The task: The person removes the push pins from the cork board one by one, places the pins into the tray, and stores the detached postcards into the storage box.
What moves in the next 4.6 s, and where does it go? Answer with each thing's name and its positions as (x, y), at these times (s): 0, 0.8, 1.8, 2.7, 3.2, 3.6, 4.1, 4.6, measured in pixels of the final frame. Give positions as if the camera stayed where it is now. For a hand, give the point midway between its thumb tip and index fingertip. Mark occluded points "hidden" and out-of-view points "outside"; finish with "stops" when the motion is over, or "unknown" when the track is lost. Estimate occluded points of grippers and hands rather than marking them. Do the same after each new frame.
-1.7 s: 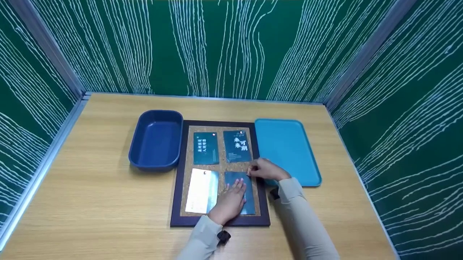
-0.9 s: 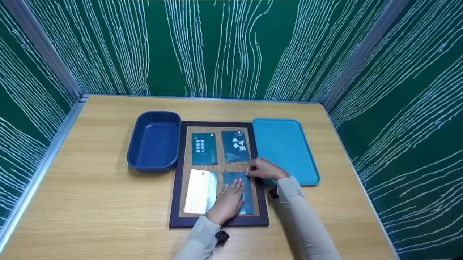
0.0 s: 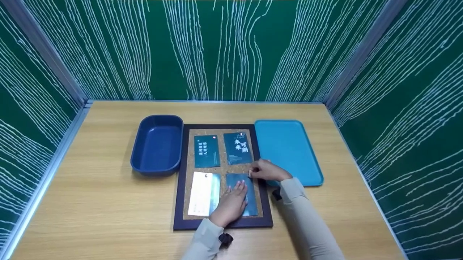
small metal push pin: (250, 176) (249, 175) (252, 168) (264, 156) (273, 149) (277, 145) (282, 143) (283, 143)
right hand: (259, 173) (259, 174) (263, 165) (274, 153) (282, 147) (287, 144) (293, 142) (294, 141)

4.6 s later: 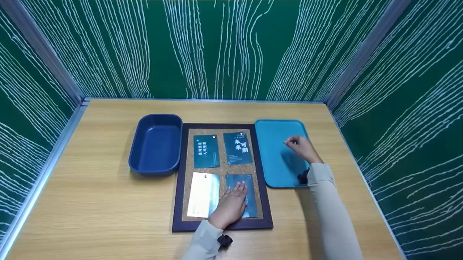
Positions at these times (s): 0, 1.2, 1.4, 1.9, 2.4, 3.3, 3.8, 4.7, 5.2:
small metal push pin: (284, 143) (278, 156) stops
right hand: (295, 141) (295, 143) (295, 144) (288, 145) (278, 155) (266, 170) stops

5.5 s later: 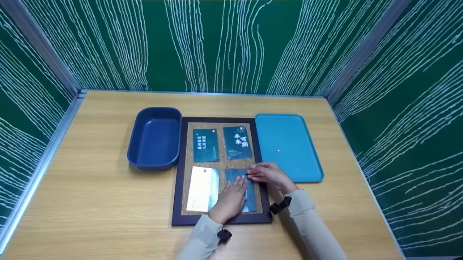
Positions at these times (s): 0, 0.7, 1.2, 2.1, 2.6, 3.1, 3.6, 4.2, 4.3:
right hand: (260, 166) (265, 167) (266, 167) (264, 168) (261, 170) (260, 176) stops

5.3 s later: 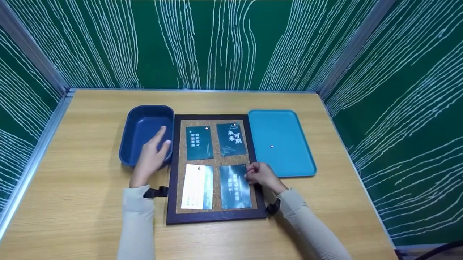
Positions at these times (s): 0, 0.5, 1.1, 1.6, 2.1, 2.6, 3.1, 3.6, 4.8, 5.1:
dark teal postcard with two lines of white text: (235, 186) (236, 187) (235, 187) (235, 187) (235, 187) (235, 186) (235, 183) (228, 167) (190, 129) (178, 125)
left hand: (177, 131) (144, 130) (126, 138) (130, 141) stops
right hand: (255, 173) (255, 173) (255, 173) (255, 173) (255, 173) (255, 172) (255, 168) (250, 151) (215, 116) (204, 113)

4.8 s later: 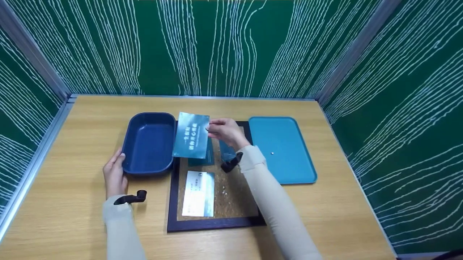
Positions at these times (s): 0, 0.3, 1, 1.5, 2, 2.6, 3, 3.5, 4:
dark teal postcard with two lines of white text: (191, 135) (179, 132) (160, 133) (154, 137) stops
right hand: (217, 123) (206, 120) (188, 121) (181, 124) (180, 125) (182, 128) (184, 130) (188, 129) (194, 128)

